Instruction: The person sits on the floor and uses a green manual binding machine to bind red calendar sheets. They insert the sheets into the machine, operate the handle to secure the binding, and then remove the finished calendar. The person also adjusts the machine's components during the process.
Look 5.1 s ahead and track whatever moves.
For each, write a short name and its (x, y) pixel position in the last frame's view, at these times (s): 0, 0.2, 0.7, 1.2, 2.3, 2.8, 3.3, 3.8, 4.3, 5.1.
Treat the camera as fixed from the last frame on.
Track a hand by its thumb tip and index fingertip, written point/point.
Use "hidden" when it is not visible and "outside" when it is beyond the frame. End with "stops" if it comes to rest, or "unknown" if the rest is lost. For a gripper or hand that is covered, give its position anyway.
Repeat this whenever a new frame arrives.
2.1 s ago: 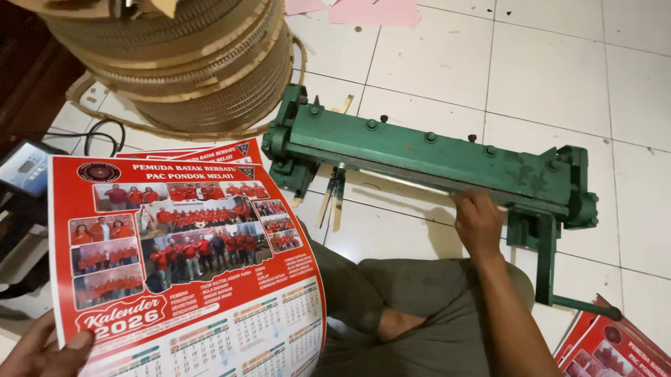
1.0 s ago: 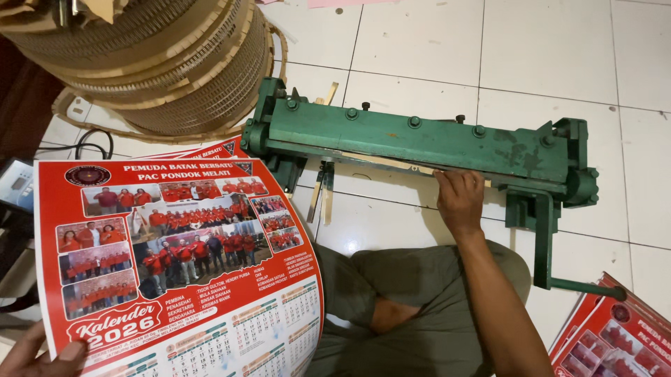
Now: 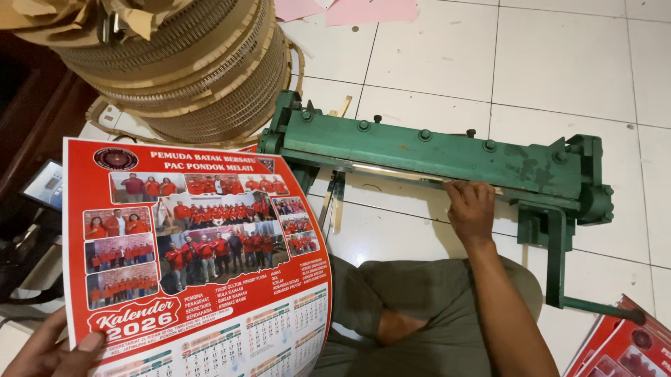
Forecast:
red calendar sheet: (201, 262) (200, 260) (203, 266) (200, 266) (184, 286) (451, 209) (506, 206) (569, 203) (392, 249) (414, 228)
gold metal binding strip: (421, 179) (421, 179) (418, 176) (420, 176) (391, 184) stops
bunch of spare gold metal strips: (335, 195) (335, 195) (335, 195) (335, 195) (335, 195) (335, 188) (334, 182) (312, 192) stops
left hand: (104, 339)/(95, 310) (101, 341)/(92, 309) (104, 343)/(96, 311) (102, 348)/(92, 318) outside/(55, 350) (216, 259)/(237, 230) (368, 226)/(345, 197) (332, 233)/(344, 189) (323, 269)/(327, 264) (368, 216)/(366, 209)
right hand: (467, 201)/(448, 190) (463, 200)/(445, 187) (455, 202)/(442, 184) (449, 201)/(444, 186) (360, 253)/(328, 235) (575, 255)/(593, 243) unknown

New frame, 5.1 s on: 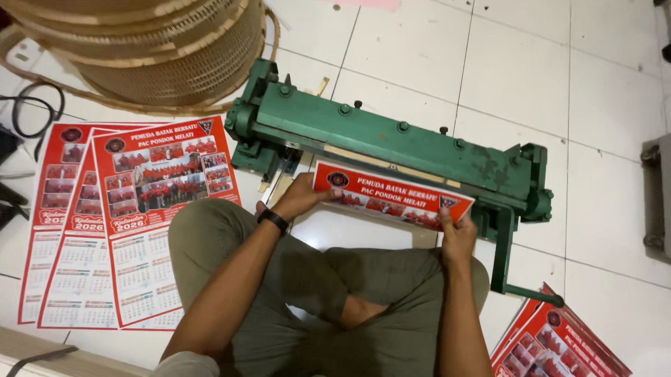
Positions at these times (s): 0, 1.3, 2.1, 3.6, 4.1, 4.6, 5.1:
left hand: (344, 200)/(341, 192) (339, 169)/(330, 188) (339, 169)/(332, 185) (345, 164)/(342, 178) (340, 165)/(323, 158) (340, 168)/(329, 150) (339, 168)/(327, 153)
right hand: (441, 213)/(441, 215) (440, 197)/(443, 199) (448, 197)/(475, 195) (453, 197)/(468, 190) stops

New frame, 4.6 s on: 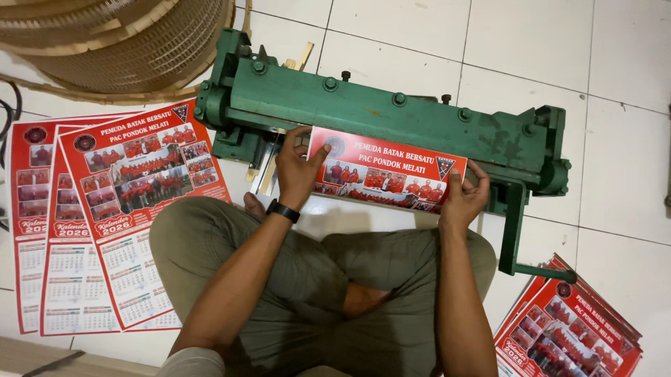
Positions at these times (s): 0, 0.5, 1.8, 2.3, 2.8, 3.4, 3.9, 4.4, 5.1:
left hand: (326, 154)/(312, 135) (325, 154)/(311, 138) (326, 152)/(322, 135) (324, 153)/(312, 137) (327, 155)/(327, 140) (381, 186)/(380, 165) (394, 181)/(392, 158) (390, 175)/(392, 154) (397, 174)/(401, 153)
right hand: (456, 176)/(471, 169) (456, 177)/(472, 168) (457, 177)/(476, 171) (457, 177)/(473, 171) (457, 176)/(473, 170) (458, 176)/(475, 170) (456, 176)/(462, 169) (394, 177)/(399, 157) (399, 180)/(406, 162)

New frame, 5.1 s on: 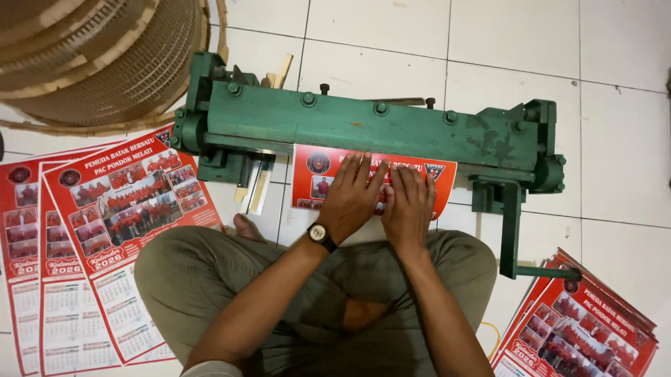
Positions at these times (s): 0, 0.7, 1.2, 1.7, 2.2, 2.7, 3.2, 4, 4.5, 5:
left hand: (385, 187)/(386, 165) (388, 194)/(381, 170) (388, 193)/(378, 165) (389, 188)/(379, 165) (391, 196)/(381, 169) (391, 197)/(372, 167) stops
right hand: (388, 192)/(393, 173) (392, 186)/(393, 170) (543, 268)/(596, 278) (464, 213)/(481, 204) (444, 181)/(440, 186) (443, 184)/(442, 188) (441, 182)/(439, 184) (444, 180)/(459, 173) (448, 181)/(457, 173) (450, 180)/(458, 172)

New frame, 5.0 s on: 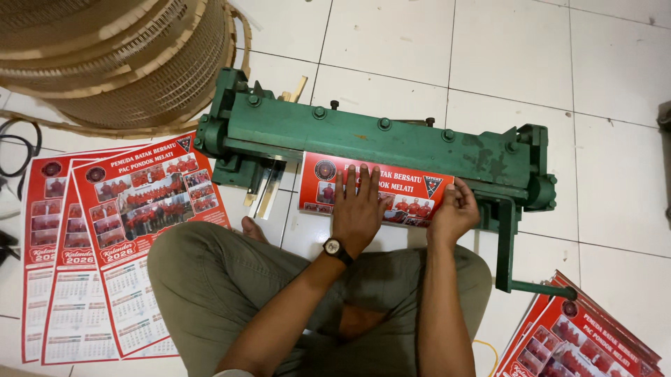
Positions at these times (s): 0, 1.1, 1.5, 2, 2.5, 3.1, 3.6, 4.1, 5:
red calendar sheet: (370, 207) (372, 209) (373, 204) (373, 200) (385, 193) stops
green binding machine lever handle: (513, 285) (510, 285) (527, 290) (541, 292) (565, 292) (631, 175) (603, 100) (578, 89) (571, 96)
left hand: (393, 202)/(376, 174) (386, 202)/(375, 172) (391, 195)/(377, 168) (393, 189)/(374, 167) (334, 154)/(329, 168) (303, 127)/(301, 106) (302, 123)/(303, 108) (306, 112)/(302, 114) (297, 124)/(303, 114)
right hand: (449, 192)/(457, 185) (566, 287)/(544, 273) (587, 287)/(566, 302) (606, 289)/(580, 304) (645, 269)/(620, 298) (663, 172)/(651, 170) (642, 91)/(627, 115) (609, 92)/(615, 108) (617, 92)/(607, 105)

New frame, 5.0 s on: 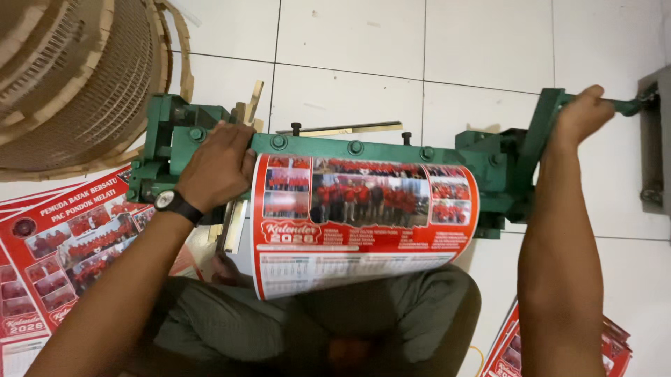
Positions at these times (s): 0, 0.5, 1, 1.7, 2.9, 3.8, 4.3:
red calendar sheet: (365, 222) (365, 222) (365, 222) (365, 222) (352, 274) (388, 346) (363, 263)
green binding machine lever handle: (559, 98) (561, 94) (559, 94) (610, 120) (508, 312) outside outside
left hand: (250, 160)/(256, 144) (259, 152)/(252, 139) (259, 148)/(251, 133) (212, 166)/(231, 162) (275, 295)/(261, 259) outside/(239, 285) outside/(209, 349)
right hand: (607, 88)/(596, 104) (602, 90)/(597, 108) (609, 78)/(591, 93) (626, 98)/(611, 102) (534, 305)/(558, 327) (557, 364)/(577, 287) (478, 332)/(496, 296)

